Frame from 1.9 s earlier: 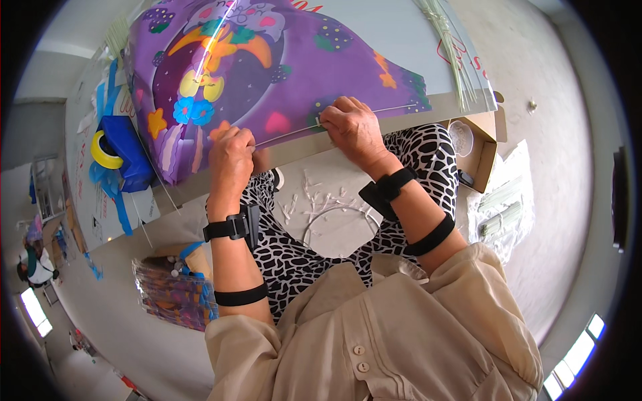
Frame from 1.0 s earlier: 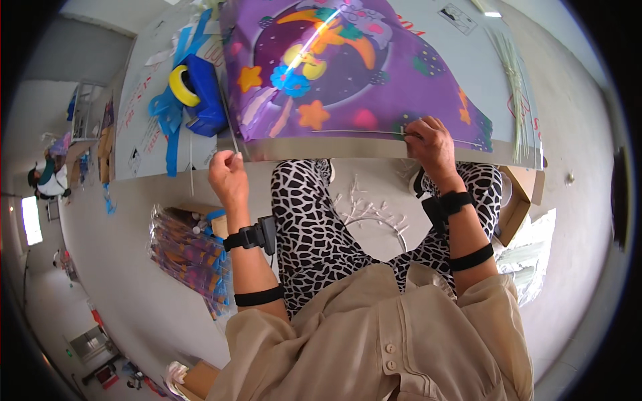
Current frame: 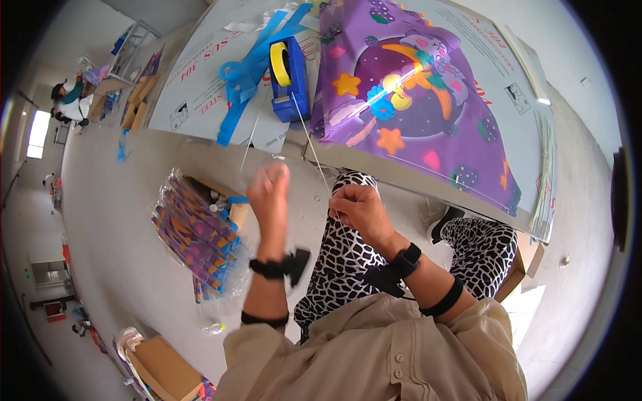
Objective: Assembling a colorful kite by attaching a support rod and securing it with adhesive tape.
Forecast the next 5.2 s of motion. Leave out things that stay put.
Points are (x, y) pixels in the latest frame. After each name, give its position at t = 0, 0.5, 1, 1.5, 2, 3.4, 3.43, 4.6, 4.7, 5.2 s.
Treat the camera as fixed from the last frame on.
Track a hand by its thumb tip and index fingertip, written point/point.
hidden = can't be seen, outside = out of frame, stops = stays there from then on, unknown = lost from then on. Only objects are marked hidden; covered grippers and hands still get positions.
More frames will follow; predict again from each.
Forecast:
long strip of clear tape: (315, 155) (305, 162) (309, 174) (320, 220) (331, 189) (298, 201) (298, 202) (452, 232) (455, 227) (457, 209)
left hand: (282, 167)/(283, 174) (282, 87)/(280, 89) (317, 230)/(315, 237) (330, 275)/(330, 279) (320, 283)/(317, 287) (297, 294)/(293, 299) (296, 295)/(292, 299) (343, 230)/(344, 227) (347, 220)/(348, 216) (355, 193)/(358, 188)
right hand: (331, 201)/(334, 209) (324, 214)/(326, 220) (320, 209)/(320, 214) (318, 209)/(319, 215) (338, 123)/(342, 128) (291, 109)/(293, 112) (291, 110)/(292, 112) (518, 232)/(522, 232) (515, 231)/(520, 232) (513, 224)/(516, 227)

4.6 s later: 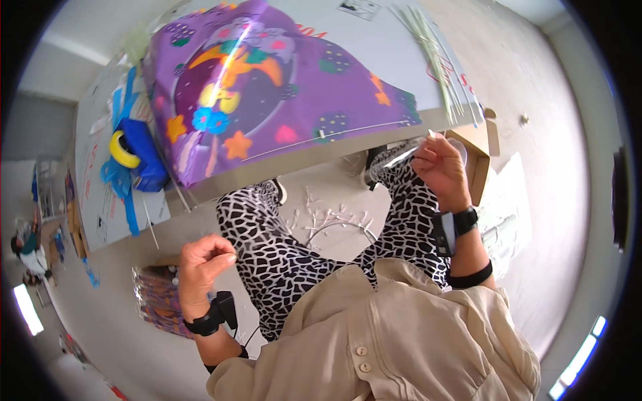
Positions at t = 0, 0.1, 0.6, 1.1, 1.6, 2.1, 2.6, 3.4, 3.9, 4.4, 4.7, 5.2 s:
long strip of clear tape: (336, 195) (337, 188) (332, 167) (323, 143) stops
left hand: (232, 258)/(230, 256) (226, 249)/(225, 245) (219, 222)/(221, 216) (218, 172)/(216, 179) (221, 165)/(220, 170) (225, 162)/(224, 167) unknown
right hand: (431, 140)/(436, 137) (428, 140)/(435, 138) (423, 134)/(429, 134) (415, 130)/(416, 131) (414, 125)/(414, 127) (414, 123)/(415, 126) (412, 122)/(415, 126) (413, 119)/(418, 124) (413, 119)/(419, 124) (414, 118)/(419, 124) (414, 118)/(420, 124) (416, 120)/(426, 123)

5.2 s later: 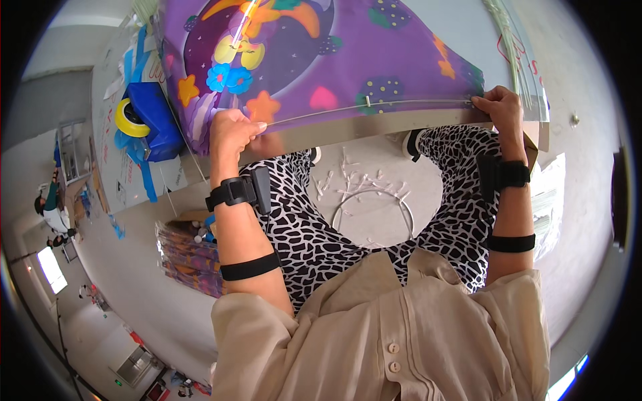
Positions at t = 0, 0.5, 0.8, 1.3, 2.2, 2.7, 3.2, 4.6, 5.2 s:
thin white support rod: (367, 104) (367, 104) (367, 104) (367, 104) (367, 104) (367, 104) (367, 104) (367, 104) (385, 102)
small piece of clear tape: hidden hidden hidden hidden hidden hidden (158, 138) (345, 87) (353, 89)
left hand: (263, 126)/(251, 128) (235, 127)/(234, 121) (360, 138)/(345, 99) (221, 141)/(208, 134) (148, 143)/(145, 152) (174, 161)/(175, 163) (150, 136)/(141, 138) (355, 105)/(345, 90) (358, 101)/(351, 93)
right hand: (477, 99)/(487, 105) (480, 96)/(483, 92) (368, 143)/(375, 100) (447, 134)/(469, 85) (393, 144)/(387, 133) (394, 142)/(388, 133) (394, 143)/(388, 134) (421, 131)/(421, 130) (410, 104)/(408, 103)

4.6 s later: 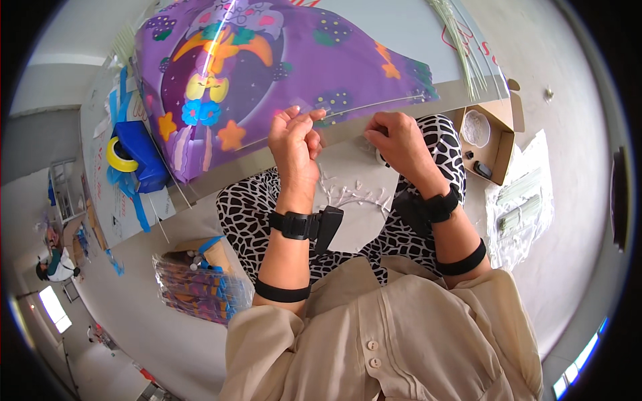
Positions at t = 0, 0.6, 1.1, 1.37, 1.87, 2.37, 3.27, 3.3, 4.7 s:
small piece of clear tape: (297, 107) (306, 108) (305, 98) (311, 99) (289, 99) (305, 120) (310, 123) (310, 123) hidden
left hand: (308, 121)/(299, 110) (311, 117)/(305, 111) (313, 116)/(308, 107) (315, 118)/(308, 100) (292, 120)/(287, 105) (298, 121)/(304, 123) (304, 121)/(309, 122) (305, 122)/(310, 122) (275, 162)/(244, 136)
right hand: (373, 134)/(374, 133) (359, 111)/(358, 110) (345, 116)/(348, 110) (340, 118)/(348, 109) (331, 111)/(348, 103) (328, 110)/(348, 103) (320, 125)/(348, 111) (319, 125)/(348, 112) (420, 97)/(425, 90)

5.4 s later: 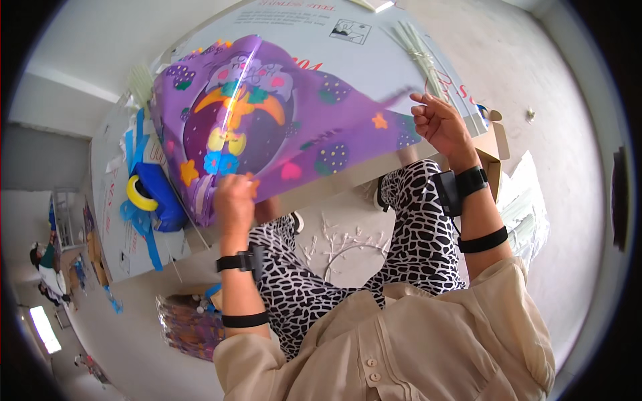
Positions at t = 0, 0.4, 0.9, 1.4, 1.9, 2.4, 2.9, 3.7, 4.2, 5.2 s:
purple printed kite sheet: (263, 125) (193, 118) hidden hidden hidden hidden hidden hidden hidden hidden
thin white support rod: hidden hidden (418, 97) (336, 136) (316, 165) (321, 169) (321, 169) (322, 170) (322, 170) (315, 175)
left hand: (248, 184)/(248, 181) (164, 167)/(163, 171) (224, 157)/(223, 153) (281, 194)/(282, 195) (250, 199)/(247, 198) (254, 197)/(251, 196) (254, 195)/(253, 195) (258, 195)/(257, 194) (219, 209)/(215, 209) (217, 281)/(226, 281)
right hand: (421, 99)/(413, 100) (440, 104)/(444, 108) (418, 107)/(420, 114) (327, 179)/(328, 184) (335, 158)/(331, 154) (330, 167)/(331, 166) (329, 166)/(330, 167) (330, 167)/(331, 167) (331, 166)/(331, 165) (229, 262)/(234, 267)

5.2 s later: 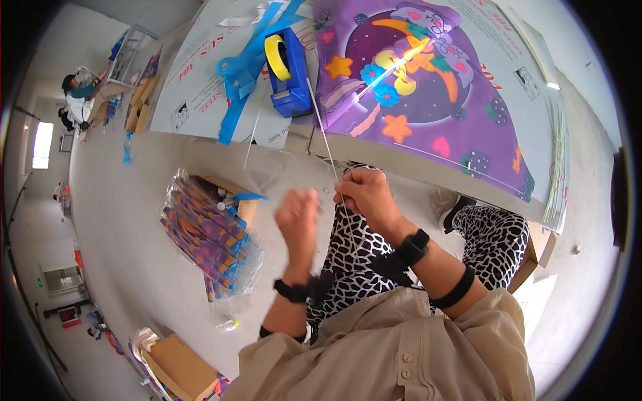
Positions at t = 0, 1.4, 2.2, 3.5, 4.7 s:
long strip of clear tape: (327, 150) (325, 204) (311, 184) (295, 192) (461, 168)
left hand: (311, 193)/(317, 199) (331, 273)/(333, 275) (324, 292)/(320, 293) (285, 297)/(283, 298) (373, 130)/(371, 133)
right hand: (338, 184)/(339, 192) (326, 210)/(327, 215) (293, 99)/(297, 103) (295, 109)/(297, 105) (519, 193)/(518, 193)

